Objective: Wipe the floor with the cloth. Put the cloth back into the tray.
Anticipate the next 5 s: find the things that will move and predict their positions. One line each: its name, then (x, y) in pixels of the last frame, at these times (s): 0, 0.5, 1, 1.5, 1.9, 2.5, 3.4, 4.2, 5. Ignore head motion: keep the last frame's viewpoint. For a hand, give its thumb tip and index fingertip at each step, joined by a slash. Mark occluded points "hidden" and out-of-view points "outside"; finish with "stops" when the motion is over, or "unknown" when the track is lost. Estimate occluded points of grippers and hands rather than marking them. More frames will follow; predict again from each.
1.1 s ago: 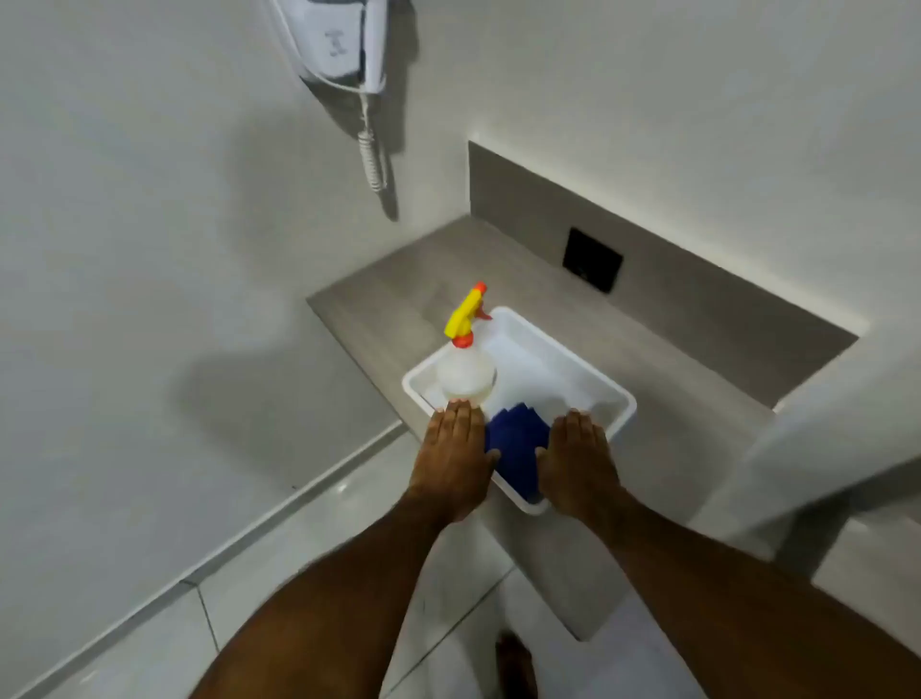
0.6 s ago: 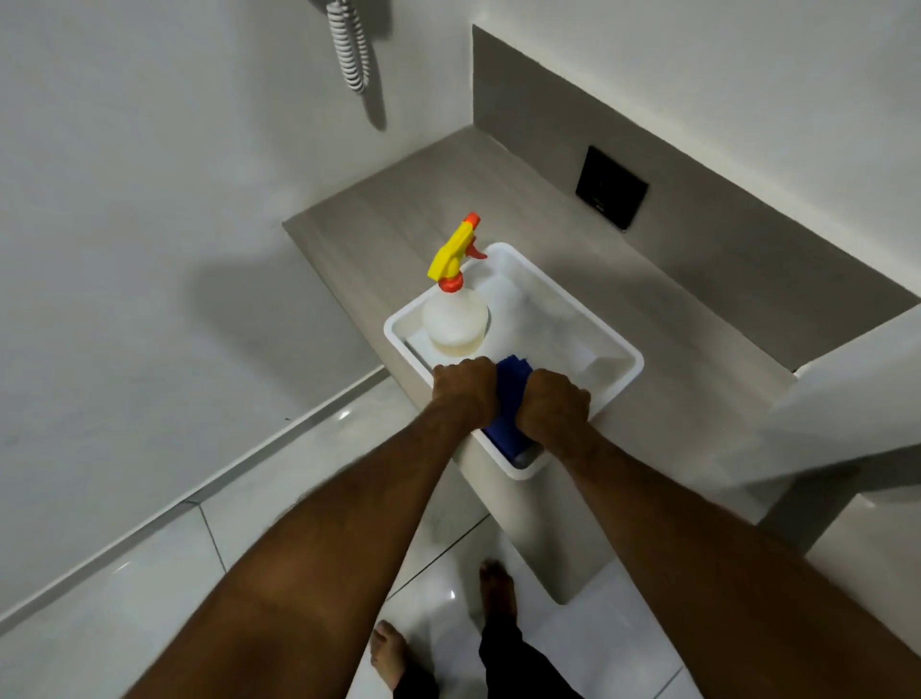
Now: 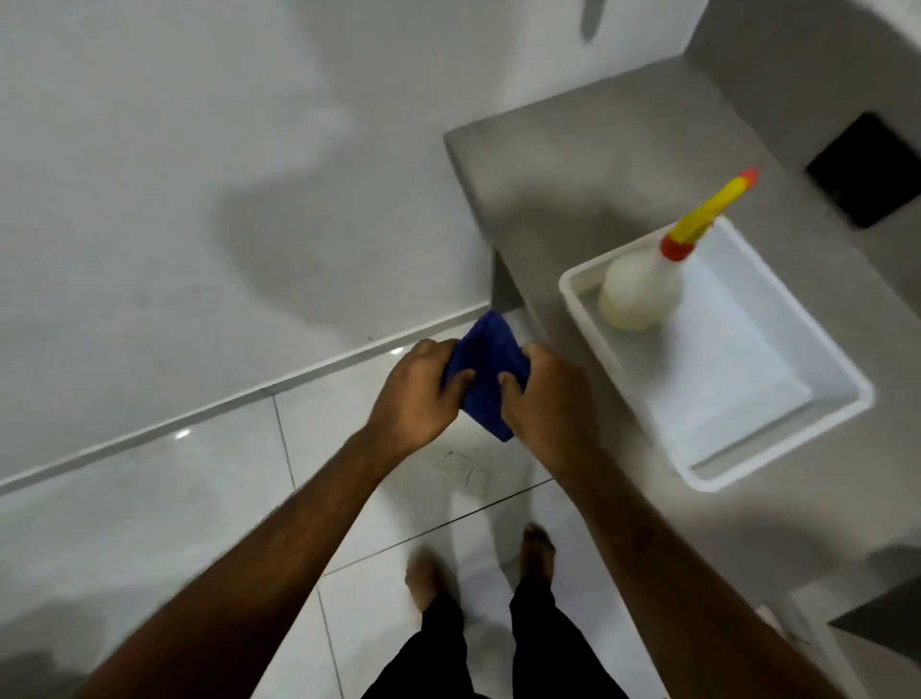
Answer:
folded blue cloth: (488, 373) (462, 451) (482, 469) (436, 476) (457, 472) (451, 520) (508, 431) (460, 488) (436, 482)
left hand: (468, 370)/(468, 362) (435, 495)/(413, 454) (425, 530)/(410, 474) (427, 527)/(406, 467) (426, 528)/(406, 468) (423, 528)/(404, 470) (407, 523)/(383, 466) (403, 524)/(384, 468) (417, 480)/(422, 472)
right hand: (502, 369)/(514, 360) (472, 456)/(475, 451) (490, 468)/(504, 452) (432, 492)/(422, 471) (440, 482)/(447, 460) (449, 538)/(437, 515) (496, 432)/(510, 416) (443, 489)/(462, 475) (437, 483)/(447, 466)

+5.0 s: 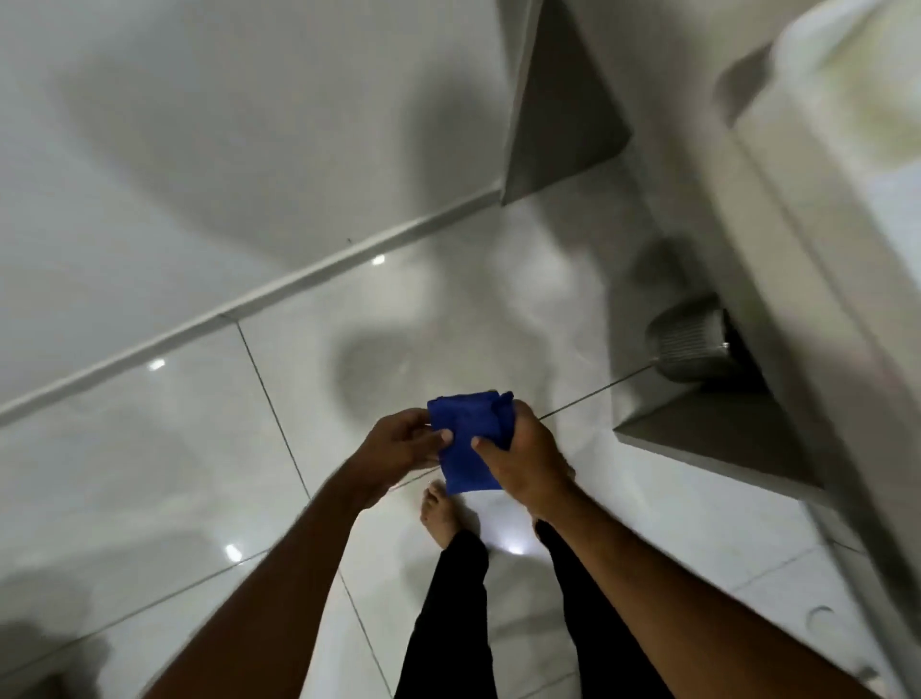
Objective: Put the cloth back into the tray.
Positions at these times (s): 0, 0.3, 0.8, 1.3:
folded blue cloth: (473, 440) (533, 410) outside outside
left hand: (447, 439)/(450, 425) (483, 399)/(458, 351) outside outside/(901, 273)
right hand: (476, 441)/(487, 416) (562, 422)/(598, 330) outside outside

